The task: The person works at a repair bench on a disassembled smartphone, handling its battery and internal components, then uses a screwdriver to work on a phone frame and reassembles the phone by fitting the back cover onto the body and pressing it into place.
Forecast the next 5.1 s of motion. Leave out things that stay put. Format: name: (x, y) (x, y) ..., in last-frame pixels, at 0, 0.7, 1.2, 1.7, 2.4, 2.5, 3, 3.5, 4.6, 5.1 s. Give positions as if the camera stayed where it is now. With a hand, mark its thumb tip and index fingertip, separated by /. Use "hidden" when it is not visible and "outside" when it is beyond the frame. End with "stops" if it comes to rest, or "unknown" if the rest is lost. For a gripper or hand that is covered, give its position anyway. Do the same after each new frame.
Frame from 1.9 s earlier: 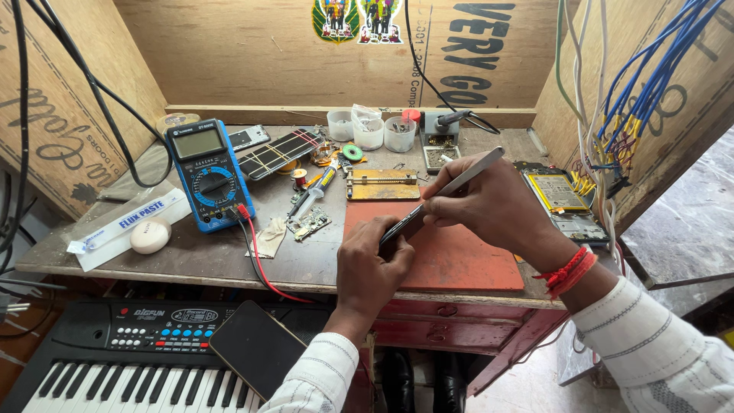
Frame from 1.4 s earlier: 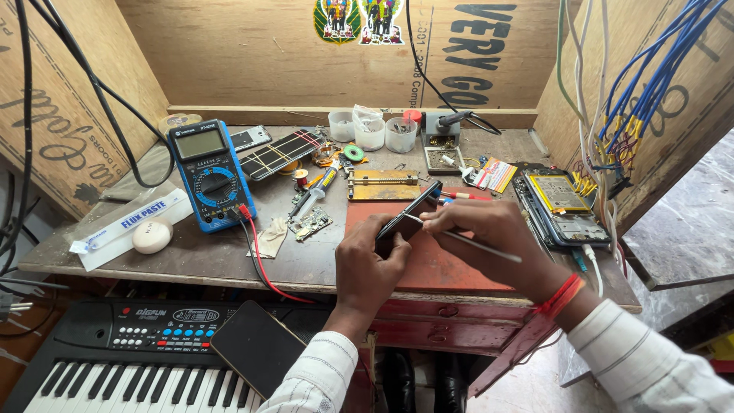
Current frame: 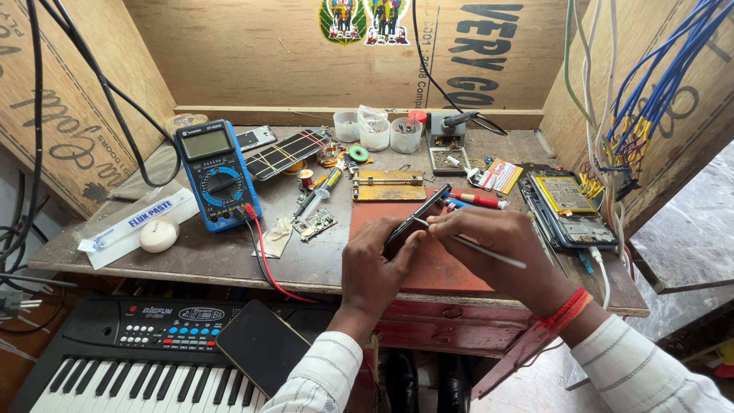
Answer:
smartphone body with white battery: (417, 217) (417, 217) (420, 221) (418, 232) (417, 217) (413, 216) (405, 211) (412, 210) (417, 214) (417, 214)
metal tweezers: (473, 244) (476, 245) (483, 216) (453, 168) (511, 183) (508, 202) (506, 209) (504, 220) stops
left hand: (421, 234)/(405, 228) (416, 233)/(406, 228) (423, 238)/(410, 229) (425, 240)/(409, 230) (409, 234)/(404, 216) (405, 230)/(401, 215) (400, 224)/(394, 212) (412, 238)/(404, 210) (419, 246)/(411, 219) (421, 246)/(411, 220)
right hand: (441, 240)/(435, 230) (443, 241)/(438, 230) (444, 228)/(445, 221) (440, 208)/(433, 207) (496, 200)/(512, 204) (496, 212)/(522, 219) (451, 197)/(461, 186) (416, 222)/(427, 177) (426, 225)/(424, 178) (425, 235)/(424, 179)

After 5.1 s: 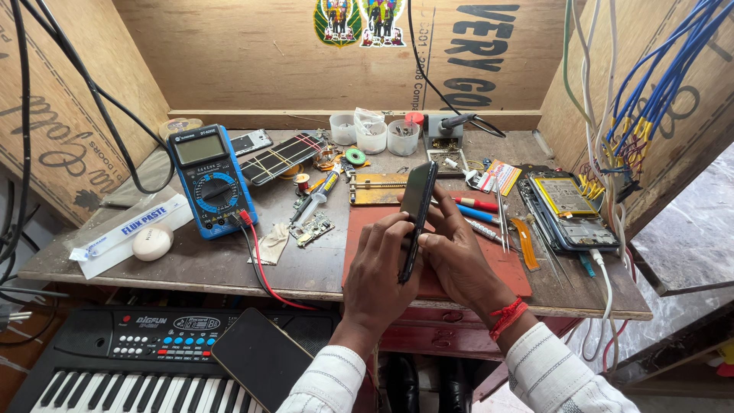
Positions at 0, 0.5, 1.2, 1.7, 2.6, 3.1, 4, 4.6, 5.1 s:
smartphone body with white battery: (415, 218) (419, 219) (419, 220) (420, 215) (422, 212) (417, 207) (418, 207) (437, 206) (446, 206)
black phone back cover: (421, 220) (427, 222) (429, 222) (426, 218) (426, 212) (416, 207) (417, 207) (396, 202) (381, 192)
left hand: (420, 250)/(409, 224) (423, 261)/(417, 228) (430, 259)/(420, 228) (430, 257)/(412, 218) (416, 274)/(414, 207) (415, 277)/(407, 206) (414, 276)/(406, 204) (383, 254)/(376, 189) (358, 237)/(355, 189)
right hand: (424, 239)/(422, 181) (430, 240)/(424, 182) (433, 241)/(419, 182) (427, 239)/(426, 182) (428, 253)/(421, 185) (421, 270)/(420, 184) (418, 266)/(422, 180) (455, 225)/(433, 201) (468, 196)/(430, 193)

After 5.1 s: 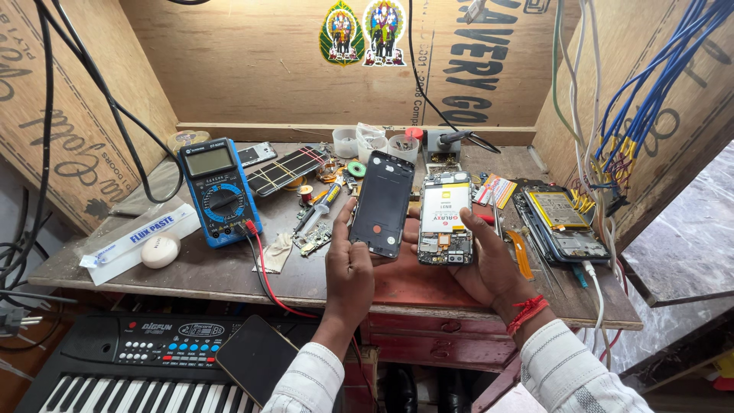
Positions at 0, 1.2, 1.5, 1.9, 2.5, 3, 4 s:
black phone back cover: (382, 204) (382, 200) (338, 203) (310, 279) (305, 279) (310, 276) (322, 261)
left hand: (359, 247)/(357, 201) (337, 228)/(344, 199) (282, 182)/(288, 168) (327, 218)/(325, 224) (325, 228)/(322, 224) (330, 230)/(318, 223) (336, 235)/(326, 222)
right hand: (466, 208)/(429, 205) (483, 197)/(438, 196) (481, 198)/(437, 192) (483, 196)/(436, 195) (489, 194)/(430, 196) (487, 195)/(429, 196) (484, 197)/(429, 197)

